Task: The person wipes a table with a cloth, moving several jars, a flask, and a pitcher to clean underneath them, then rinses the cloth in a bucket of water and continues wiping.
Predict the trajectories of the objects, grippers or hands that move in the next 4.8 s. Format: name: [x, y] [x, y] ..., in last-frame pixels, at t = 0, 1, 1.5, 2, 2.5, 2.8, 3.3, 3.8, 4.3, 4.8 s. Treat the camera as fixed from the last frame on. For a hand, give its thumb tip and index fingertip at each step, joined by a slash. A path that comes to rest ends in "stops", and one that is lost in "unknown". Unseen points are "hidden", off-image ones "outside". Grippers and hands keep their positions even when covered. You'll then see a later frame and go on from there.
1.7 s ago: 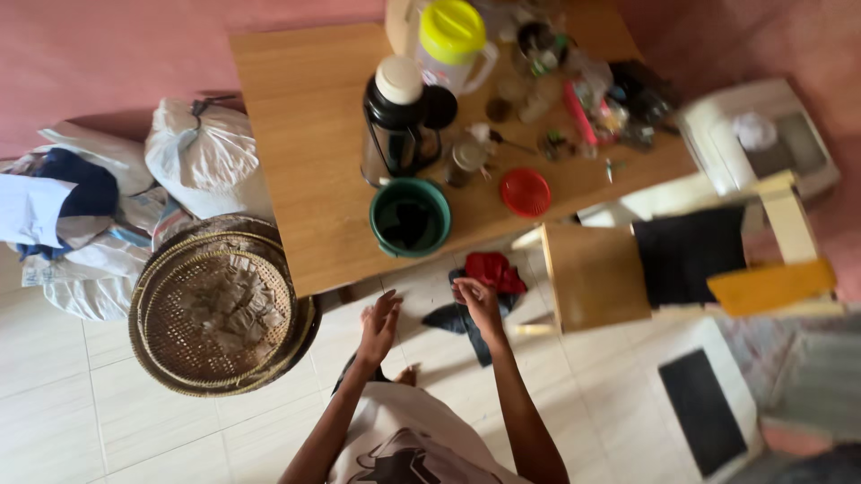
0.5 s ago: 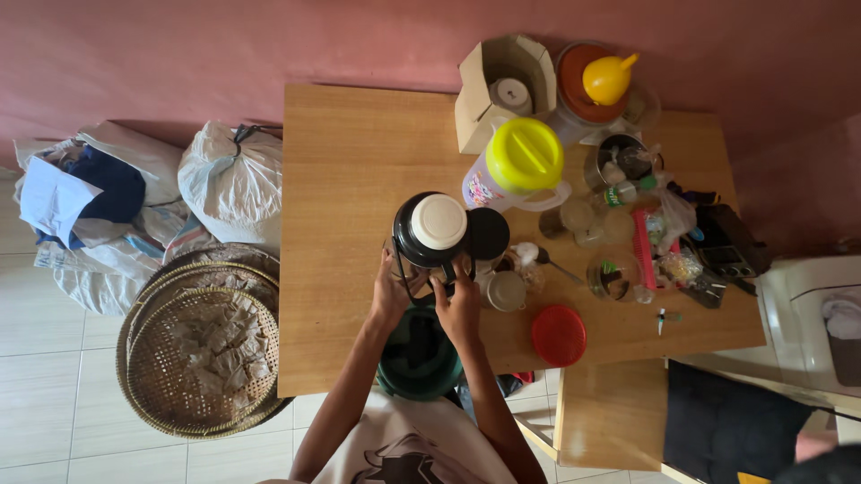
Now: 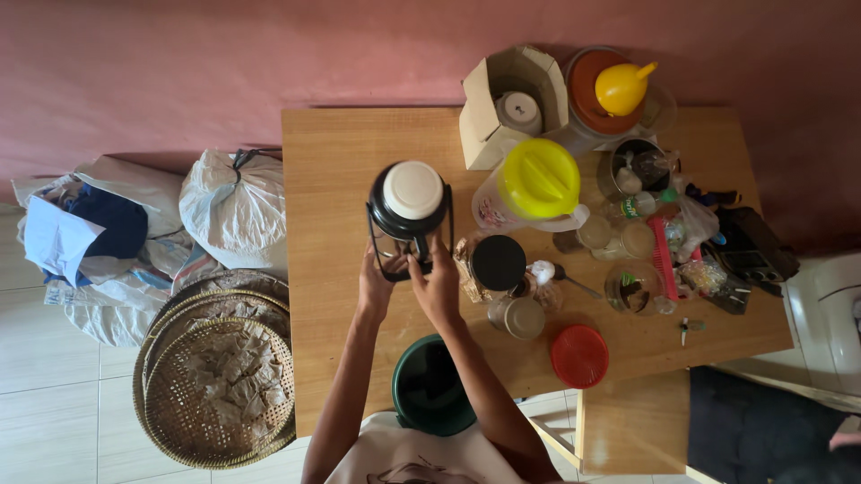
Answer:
steel flask with black top and white cap: [408, 215] [381, 210] [381, 210] [381, 210] [381, 210] [381, 210] [381, 210] [381, 210] [376, 209] [386, 207]
clear snack jar with black lid: [492, 266] [469, 266] [455, 241] [439, 179] [400, 125] [376, 98] stops
plastic pitcher with yellow lid: [527, 190] [527, 190] [527, 190] [527, 190] [527, 190] [527, 190] [527, 190] [527, 190] [525, 187] [460, 197]
left hand: [370, 247]/[379, 232] [446, 278]/[431, 270] [433, 275]/[428, 259] [405, 285]/[409, 279] [329, 175]/[332, 167] [345, 125]/[347, 117] [333, 141]/[333, 131] [377, 236]/[363, 217] [368, 250]/[348, 229] [370, 249]/[348, 221]
right hand: [410, 258]/[436, 224] [501, 242]/[487, 249] [464, 276]/[478, 246] [441, 211]/[461, 189] [410, 151]/[427, 136] [385, 128]/[403, 115] [393, 133]/[402, 118] [492, 226]/[479, 222] [581, 193]/[581, 177] [497, 215]/[499, 193]

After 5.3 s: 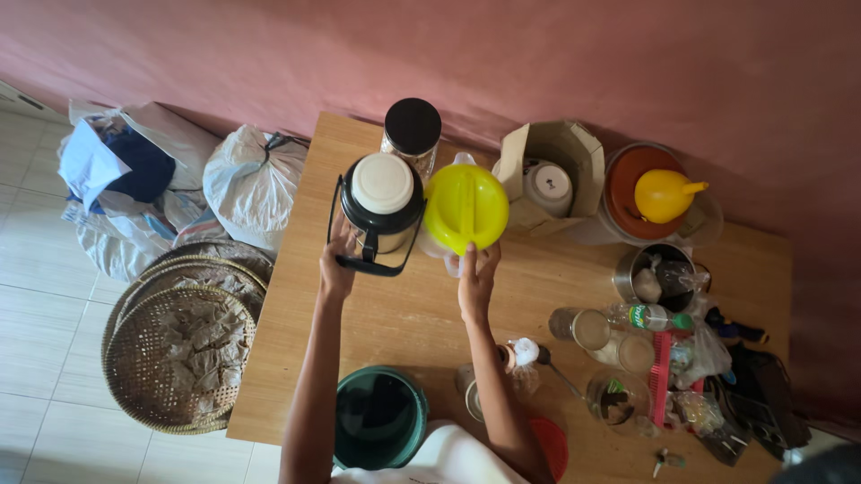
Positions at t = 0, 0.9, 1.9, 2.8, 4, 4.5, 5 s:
steel flask with black top and white cap: [377, 208] [372, 189] stops
plastic pitcher with yellow lid: [463, 215] [451, 198] stops
small beige-lidded jar with brown contents: [581, 327] [581, 327] [480, 301] [320, 279] [305, 280] stops
small beige-lidded jar with pale contents: [627, 351] [627, 351] [551, 333] [378, 281] [364, 282] stops
small grey-lidded jar with dark contents: [474, 394] [474, 394] [474, 394] hidden [437, 346] [407, 293] [410, 293]
small green bucket: [377, 418] [377, 418] [377, 418] [377, 418] [377, 418] [351, 431] [341, 437]
dark navy cloth: [375, 410] [375, 410] [375, 410] [375, 410] [375, 410] [375, 410] [361, 398]
left hand: [341, 238]/[345, 207] [475, 347]/[467, 321] [491, 326]/[487, 279] [337, 300]/[285, 276] [313, 428]/[298, 415] [307, 438]/[312, 411] [311, 420]/[316, 397]
right hand: [470, 249]/[489, 233] [608, 373]/[631, 368] [547, 346]/[589, 322] [363, 305]/[386, 259] [416, 383]/[447, 340] [385, 331]/[432, 292] [347, 431]/[354, 408]

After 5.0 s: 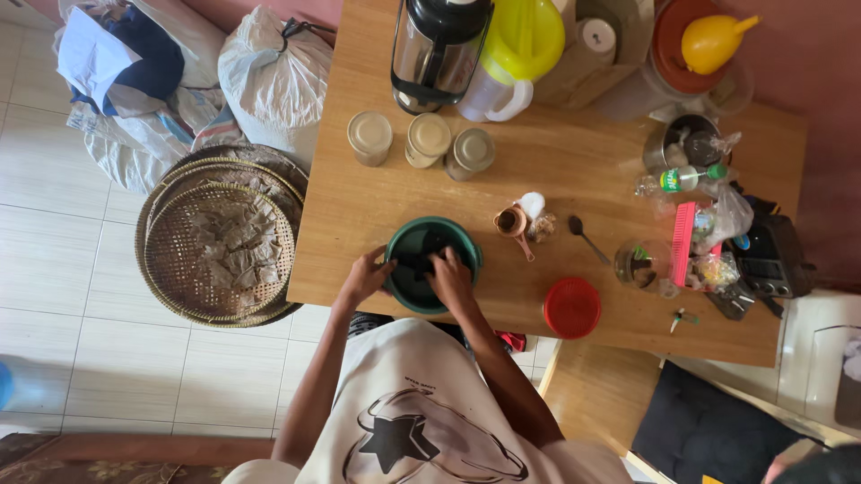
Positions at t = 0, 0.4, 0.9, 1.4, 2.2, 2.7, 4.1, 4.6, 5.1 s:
small green bucket: [432, 265] [427, 277] [427, 277] [427, 277] [437, 277] [510, 276] [529, 280] stops
dark navy cloth: [429, 253] [444, 273] [420, 276] [444, 277] [435, 278] [502, 282] [531, 293] [446, 273] [419, 270]
left hand: [393, 263]/[392, 247] [376, 274]/[368, 261] [413, 291]/[415, 264] [437, 298]/[436, 286] [404, 292]/[402, 286] [483, 288]/[475, 280] [446, 300]/[441, 290] [424, 287]/[424, 272] [404, 281]/[402, 271]
right hand: [427, 272]/[431, 253] [455, 282]/[458, 275] [429, 279]/[434, 274] [461, 260]/[431, 247] [451, 260]/[436, 272] [517, 266]/[504, 273] [536, 294]/[541, 278] [457, 273]/[452, 267] [447, 282]/[448, 286]

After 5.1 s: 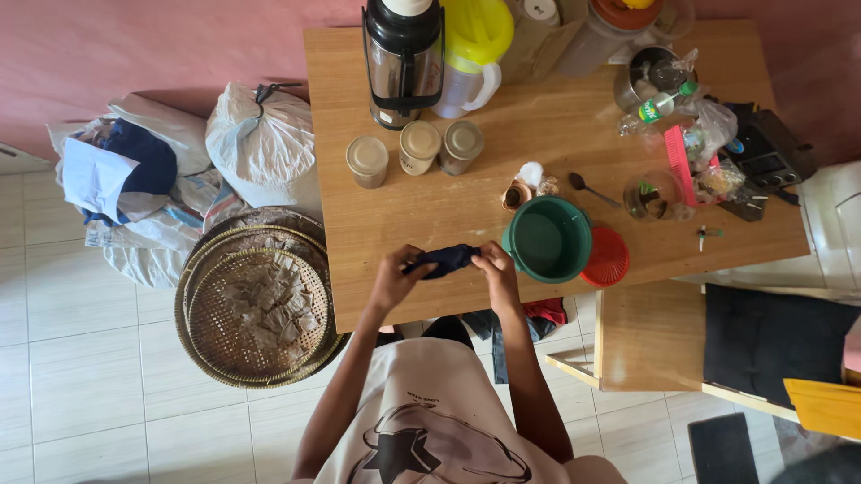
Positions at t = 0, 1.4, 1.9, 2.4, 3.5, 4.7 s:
dark navy cloth: [443, 259] [431, 259] [364, 246] [321, 227] [386, 226] [409, 221]
left hand: [433, 268]/[429, 260] [365, 275]/[359, 267] [329, 323]/[325, 315] [308, 289]/[305, 283] [335, 294]/[337, 286] [347, 311]/[348, 302]
right hand: [472, 258]/[474, 261] [430, 264]/[448, 249] [346, 267]/[357, 236] [307, 250]/[310, 220] [368, 243]/[376, 220] [387, 230]/[405, 204]

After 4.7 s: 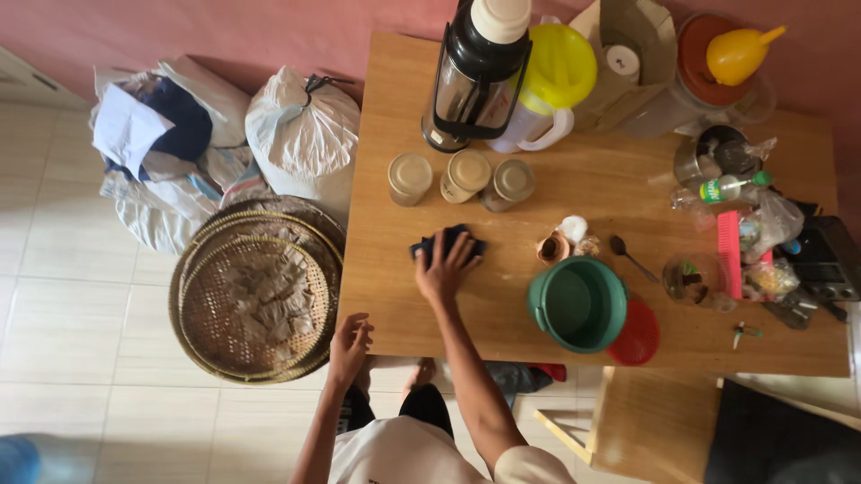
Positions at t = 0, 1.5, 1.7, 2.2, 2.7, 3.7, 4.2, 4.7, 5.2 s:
small beige-lidded jar with brown contents: [409, 179] [306, 176] [288, 174] [293, 123] [299, 59] [302, 63] [300, 57] [286, 49] [286, 86]
dark navy cloth: [448, 246] [379, 141] [369, 122] [358, 162] [382, 23] [388, 40] [368, 31] [364, 74] [373, 51]
left hand: [364, 325]/[366, 315] [322, 169]/[276, 137] [302, 167]/[251, 139] [304, 111]/[256, 84] [313, 41]/[267, 10] [314, 45]/[268, 19] [312, 39]/[267, 9] [302, 32]/outside [304, 67]/[251, 37]
right hand: [423, 249]/[448, 228] [358, 145]/[379, 119] [346, 127]/[363, 101] [336, 170]/[354, 144] [361, 25]/[385, 3] [368, 47]/[389, 19] [344, 35]/[368, 13] [334, 82]/[356, 56] [352, 55]/[367, 33]

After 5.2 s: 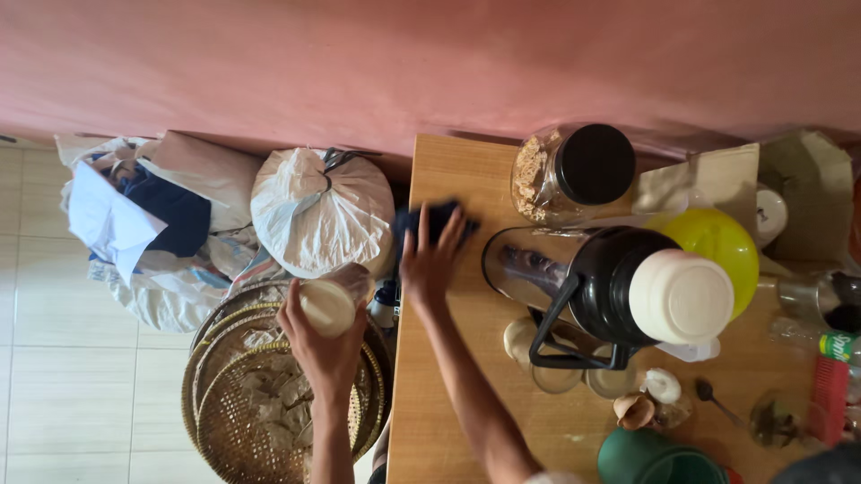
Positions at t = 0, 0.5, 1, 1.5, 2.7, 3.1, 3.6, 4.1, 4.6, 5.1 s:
small beige-lidded jar with brown contents: [332, 301] [340, 354] [379, 377] [333, 426] [432, 403] [484, 399] [465, 394] stops
dark navy cloth: [435, 226] [436, 246] [459, 368] [458, 436] outside [525, 475] outside outside outside outside
left hand: [363, 305]/[292, 280] [373, 366]/[302, 348] [417, 403]/[358, 376] [373, 455]/[309, 430] [469, 455]/[434, 425] [505, 481]/[470, 426] outside outside outside outside
right hand: [408, 232]/[427, 204] [397, 253]/[427, 225] [429, 381]/[455, 349] [430, 457]/[442, 422] outside [491, 480]/[514, 459] outside/[521, 473] outside outside outside

